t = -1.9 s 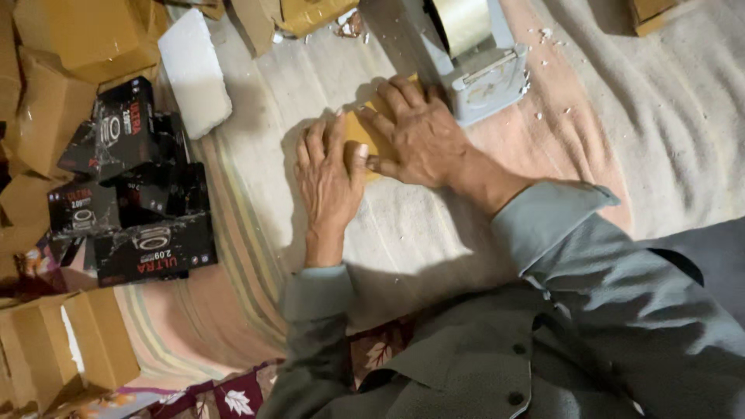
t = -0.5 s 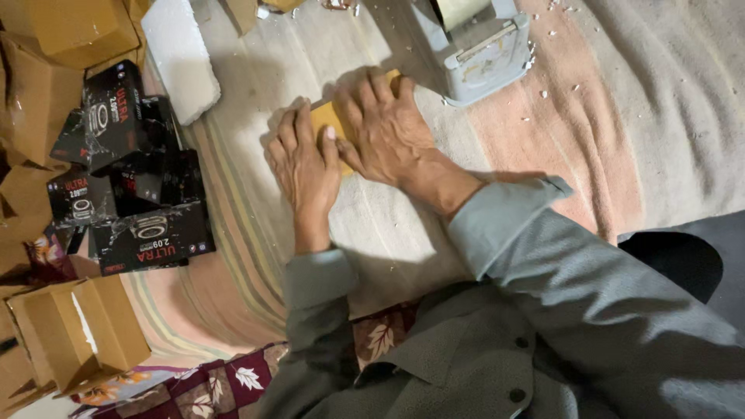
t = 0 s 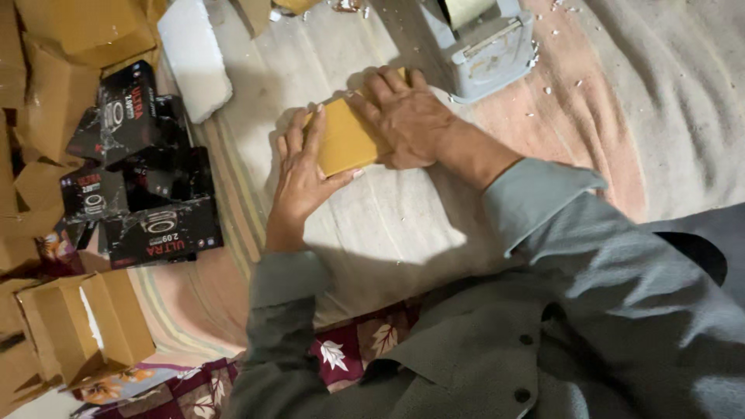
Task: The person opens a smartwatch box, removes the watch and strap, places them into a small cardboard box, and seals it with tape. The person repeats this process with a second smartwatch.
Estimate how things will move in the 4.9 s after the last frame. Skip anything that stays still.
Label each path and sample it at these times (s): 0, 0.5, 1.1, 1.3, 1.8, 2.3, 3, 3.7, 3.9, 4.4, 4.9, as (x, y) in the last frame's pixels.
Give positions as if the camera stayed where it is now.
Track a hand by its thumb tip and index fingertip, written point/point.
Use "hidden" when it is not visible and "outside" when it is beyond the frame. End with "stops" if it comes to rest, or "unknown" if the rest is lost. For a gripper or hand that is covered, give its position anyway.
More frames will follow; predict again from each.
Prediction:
flat yellow-brown cardboard box: (355, 128) (358, 128) (357, 132) (355, 134) (341, 117) (360, 121) (356, 116) (349, 114) (353, 118) (363, 115) (356, 118)
left hand: (351, 181)/(317, 112) (335, 123)/(318, 105) (327, 114)/(316, 109) (348, 156)/(308, 118) (325, 141)/(300, 126) (341, 99)/(323, 94) (336, 125)/(310, 98) (350, 162)/(325, 126) (332, 148)/(317, 124) (342, 58)/(333, 65) (322, 126)/(299, 99)
right hand: (379, 165)/(349, 94) (353, 123)/(360, 88) (361, 102)/(373, 81) (372, 157)/(376, 90) (359, 125)/(377, 93) (360, 93)/(378, 76) (352, 125)/(371, 68) (371, 150)/(366, 84) (366, 141)/(367, 81) (358, 76)/(375, 59) (361, 117)/(371, 61)

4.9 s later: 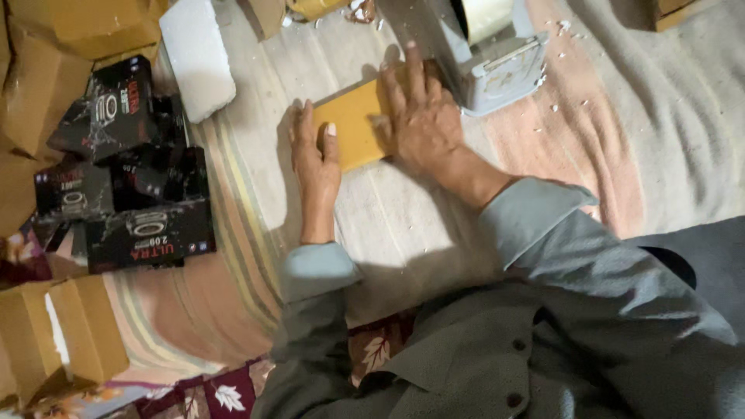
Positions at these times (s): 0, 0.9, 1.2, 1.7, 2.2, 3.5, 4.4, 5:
flat yellow-brown cardboard box: (367, 122) (372, 122) (372, 122) (373, 136) (374, 127) (363, 118) (371, 99) (364, 110)
left hand: (332, 127)/(312, 100) (341, 103)/(331, 103) (352, 103)/(335, 102) (370, 143)/(333, 108) (375, 171)/(339, 132) (318, 107)/(308, 87) (329, 78)/(312, 70) (301, 95)/(297, 95)
right hand: (373, 121)/(386, 69) (375, 107)/(383, 81) (362, 104)/(384, 78) (380, 154)/(392, 83) (397, 166)/(402, 114) (380, 103)/(391, 53) (385, 57)/(404, 39) (380, 91)/(406, 50)

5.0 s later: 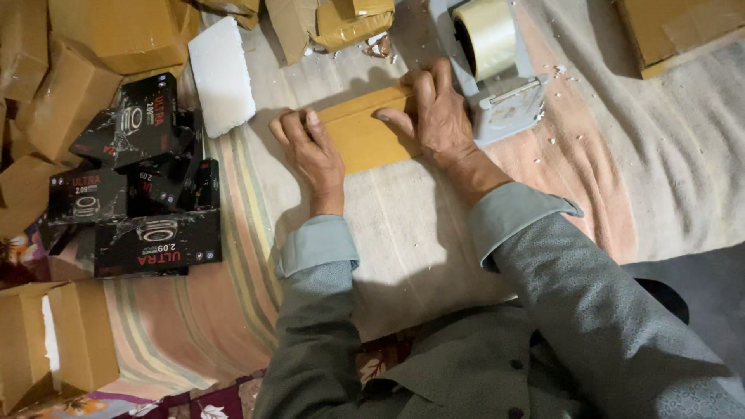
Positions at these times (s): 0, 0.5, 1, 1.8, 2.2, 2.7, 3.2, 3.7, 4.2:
flat yellow-brown cardboard box: (367, 128) (373, 115) (347, 133) (373, 127) (374, 124) (362, 135) (372, 131) (374, 172) outside
left hand: (311, 111)/(306, 111) (374, 147)/(338, 97) (329, 139)/(298, 123) (361, 109)/(350, 96) (376, 176)/(351, 96) (352, 122)/(313, 108) (341, 120)/(323, 119) (308, 164)/(317, 161) (377, 95)/(385, 99)
right hand: (383, 112)/(408, 78) (388, 155)/(398, 74) (371, 127)/(397, 91) (370, 113)/(379, 88) (386, 164)/(376, 88) (372, 121)/(389, 79) (396, 108)/(403, 82) (415, 159)/(448, 107) outside

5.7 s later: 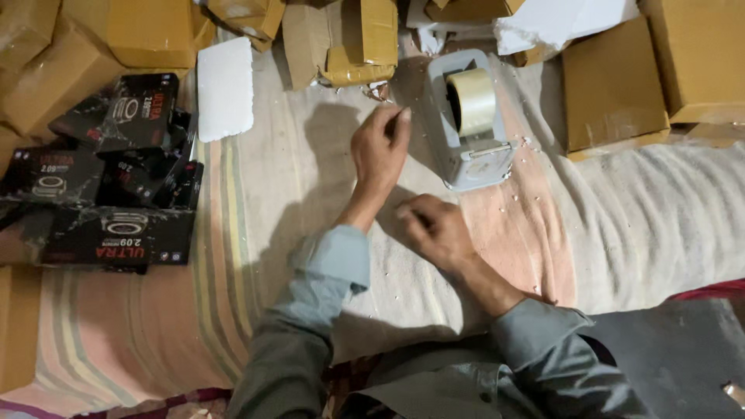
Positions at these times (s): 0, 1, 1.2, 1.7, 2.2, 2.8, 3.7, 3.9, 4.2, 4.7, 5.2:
larger brown cardboard box: hidden (472, 28) (516, 46) (597, 112) (577, 140) stops
black ULTRA smartwatch box lid: (137, 112) (137, 112) (137, 112) (137, 112) (137, 112) (117, 111) (369, 178) (368, 183) (403, 157) (396, 155) (377, 155)
left hand: (407, 113)/(401, 112) (470, 5)/(455, 8) (530, 89)/(520, 41) (536, 190)/(543, 159) (208, 151)/(195, 145) (147, 139)/(126, 129) (396, 186)/(340, 156) (395, 188)/(346, 146) (394, 171)/(362, 126) (384, 163)/(376, 146) (370, 162)/(364, 151)
right hand: (408, 216)/(404, 212) (410, 214)/(409, 209) (412, 215)/(411, 207) (412, 216)/(411, 203) (401, 208)/(398, 197) (394, 205)/(393, 196) (415, 191)/(410, 179) (421, 200)/(420, 172) (421, 193)/(416, 178) (400, 177)/(387, 177) (409, 181)/(405, 189)

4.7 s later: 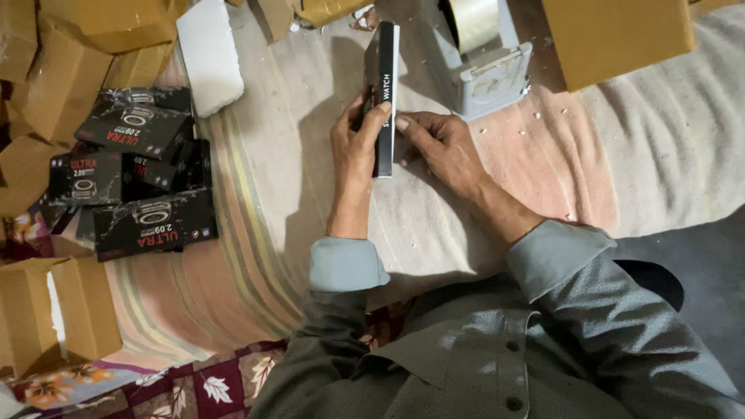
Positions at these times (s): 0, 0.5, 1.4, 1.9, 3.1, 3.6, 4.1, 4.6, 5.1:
black ULTRA smartwatch box lid: (382, 99) (368, 102) (307, 118) stops
white smartwatch box tray: (393, 107) (398, 113) (425, 112) (418, 129) (330, 141) (346, 175) (362, 155) (370, 134) (393, 169)
small white paper leaflet: hidden hidden (361, 131) (359, 167) stops
smartwatch body: hidden hidden hidden hidden (416, 85) (419, 76) (407, 96) (421, 98) (402, 92)
left hand: (384, 107)/(376, 89) (371, 109)/(366, 97) (363, 149)/(366, 141) (437, 138)/(384, 108) (306, 147)/(309, 118) (302, 138)/(305, 126) (321, 113)/(324, 100) (338, 99)/(347, 75) (362, 109)/(379, 106)
right hand: (403, 120)/(391, 123) (417, 122)/(416, 132) (417, 142)/(408, 146) (412, 291)/(408, 307) (450, 163)/(447, 156) (414, 88)/(415, 79) (408, 120)/(405, 80) (443, 143)/(432, 85) (424, 125)/(416, 79)

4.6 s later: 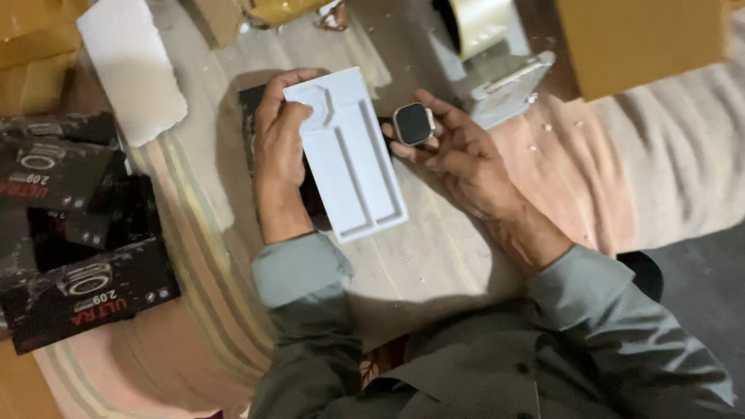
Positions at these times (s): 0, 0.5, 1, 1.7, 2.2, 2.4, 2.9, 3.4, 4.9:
white smartwatch box tray: (346, 154) (379, 200) (375, 186) (378, 183) (380, 186) (383, 186) stops
smartwatch body: (413, 123) (391, 118) (369, 104) (373, 121) (382, 126) (392, 130) (406, 131) (415, 133) (377, 142)
left hand: (304, 113)/(312, 81) (337, 129)/(354, 121) (322, 125)/(345, 115) (327, 115)/(355, 110) (331, 114)/(357, 111) stops
right hand: (435, 169)/(419, 98) (413, 150)/(402, 94) (392, 126)/(379, 81) (391, 153)/(385, 92) (384, 156)/(387, 96) (386, 153)/(391, 113) (434, 104)/(382, 110) (439, 111)/(386, 105) (397, 126)/(379, 119)

